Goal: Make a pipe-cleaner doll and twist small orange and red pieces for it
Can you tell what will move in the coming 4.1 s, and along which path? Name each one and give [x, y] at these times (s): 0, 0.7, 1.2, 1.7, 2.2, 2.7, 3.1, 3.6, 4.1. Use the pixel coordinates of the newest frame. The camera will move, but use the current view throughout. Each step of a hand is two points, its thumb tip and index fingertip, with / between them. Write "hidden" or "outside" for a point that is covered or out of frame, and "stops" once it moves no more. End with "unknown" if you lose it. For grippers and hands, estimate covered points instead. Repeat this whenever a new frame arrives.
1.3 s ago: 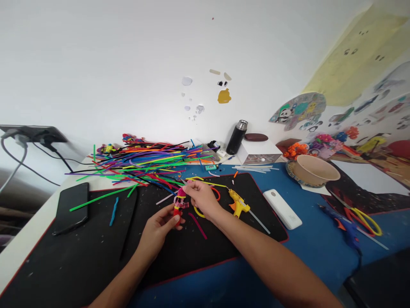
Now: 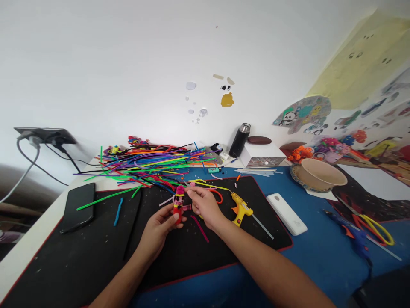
pink and red pipe-cleaner doll: [179, 204] [178, 204] [179, 205] [179, 205] [183, 208] [183, 208] [184, 208] [172, 199] [165, 196]
left hand: [181, 214]/[180, 205] [180, 213]/[180, 205] [181, 213]/[182, 206] [181, 213]/[182, 206] [183, 216]/[185, 208] [184, 218]/[186, 211] [184, 218]/[186, 211] [175, 208]/[175, 199] [169, 204]/[168, 198]
right hand: [187, 190]/[185, 191] [187, 190]/[185, 190] [188, 190]/[186, 190] [189, 189]/[186, 190] [188, 187]/[185, 187] [188, 188]/[183, 190] [188, 188]/[184, 191] [192, 188]/[188, 193] [189, 204]/[185, 209]

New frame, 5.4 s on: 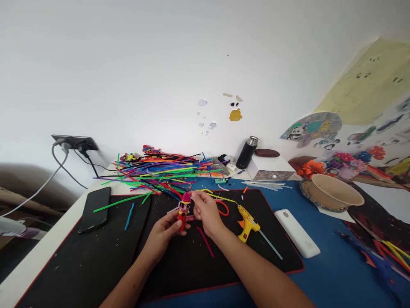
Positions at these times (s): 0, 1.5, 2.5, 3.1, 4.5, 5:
yellow glue gun: [248, 222] [248, 222] [248, 222] [248, 221] [258, 212] [258, 213]
right hand: [192, 192]/[191, 195] [193, 193]/[190, 196] [206, 194]/[201, 199] [238, 239]/[235, 230] [248, 224]/[248, 222] [215, 238]/[214, 235]

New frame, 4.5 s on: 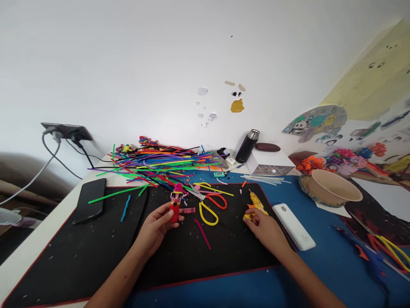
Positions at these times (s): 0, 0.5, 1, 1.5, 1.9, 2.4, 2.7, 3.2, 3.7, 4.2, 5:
pink and red pipe-cleaner doll: [176, 202] [174, 199] [174, 199] [162, 200] [160, 201] [158, 202] stops
short dark red pipe cleaner: [203, 234] [203, 234] [200, 228] [202, 228] [201, 226] [201, 228] [199, 228] [205, 195] [212, 175] hidden hidden
left hand: [176, 211]/[178, 204] [174, 209]/[175, 203] [174, 209]/[175, 201] [163, 208]/[159, 198] [162, 209]/[158, 199] [157, 208]/[154, 198] stops
right hand: [246, 217]/[246, 216] [213, 231]/[211, 228] [205, 233]/[204, 230] [208, 233]/[206, 234] [208, 231]/[206, 233] [207, 232]/[206, 236] [207, 232]/[206, 236] [210, 197]/[210, 199] [212, 177]/[211, 178] [194, 216]/[192, 218] [205, 219]/[203, 220]

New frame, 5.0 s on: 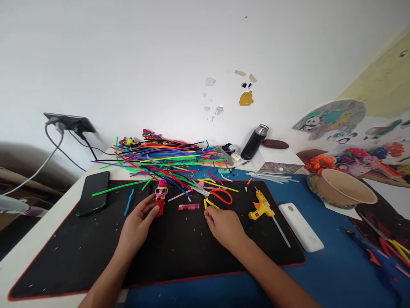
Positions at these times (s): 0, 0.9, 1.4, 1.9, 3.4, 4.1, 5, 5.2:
pink lighter: [188, 207] [188, 207] [188, 207] [188, 207] [188, 207] [188, 207] [190, 201] [193, 198]
right hand: [209, 216]/[207, 217] [179, 186]/[185, 183] [185, 183]/[187, 185] [188, 188]/[187, 188] [192, 188]/[190, 189] [183, 224]/[180, 220] [195, 204]/[195, 201] [198, 200]/[198, 198]

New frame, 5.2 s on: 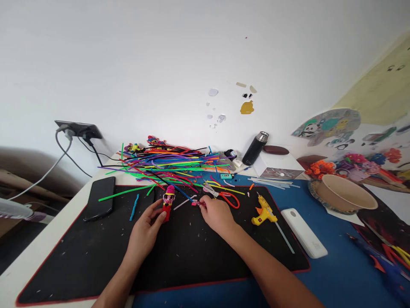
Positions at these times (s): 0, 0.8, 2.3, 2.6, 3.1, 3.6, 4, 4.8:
pink and red pipe-cleaner doll: [168, 202] [169, 201] [172, 199] [172, 200] [169, 201] [172, 204] [173, 204] [188, 208]
long orange pipe cleaner: hidden hidden [203, 168] [202, 168] [214, 184] [216, 211] [216, 217] [200, 165]
left hand: [167, 210]/[163, 199] [167, 210]/[164, 200] [169, 211]/[166, 203] [169, 211]/[165, 203] [170, 211]/[165, 202] [174, 209]/[167, 197] [169, 214]/[163, 202] [190, 162]/[188, 164]
right hand: [202, 205]/[201, 204] [198, 187]/[196, 186] [206, 169]/[206, 169] [205, 169]/[204, 169] [226, 191]/[225, 193] [220, 220]/[225, 224] [218, 226]/[222, 229] [222, 188]/[214, 192]

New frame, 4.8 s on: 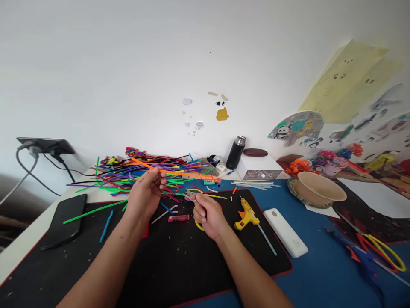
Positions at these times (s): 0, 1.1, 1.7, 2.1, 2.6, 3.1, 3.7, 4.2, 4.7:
long orange pipe cleaner: [173, 173] [196, 194] [186, 212] [185, 204] [182, 203] [177, 193] stops
left hand: [162, 170]/[161, 173] [188, 192]/[186, 197] [186, 195]/[183, 201] [188, 198]/[188, 200] [188, 201]/[184, 206] [185, 196]/[181, 200] stops
right hand: [197, 194]/[191, 200] [207, 189]/[204, 193] [189, 203]/[189, 212] [186, 207]/[187, 215] [184, 209]/[185, 218] [184, 206]/[182, 204] [186, 206]/[181, 209] [185, 207]/[180, 212] [187, 204]/[183, 212]

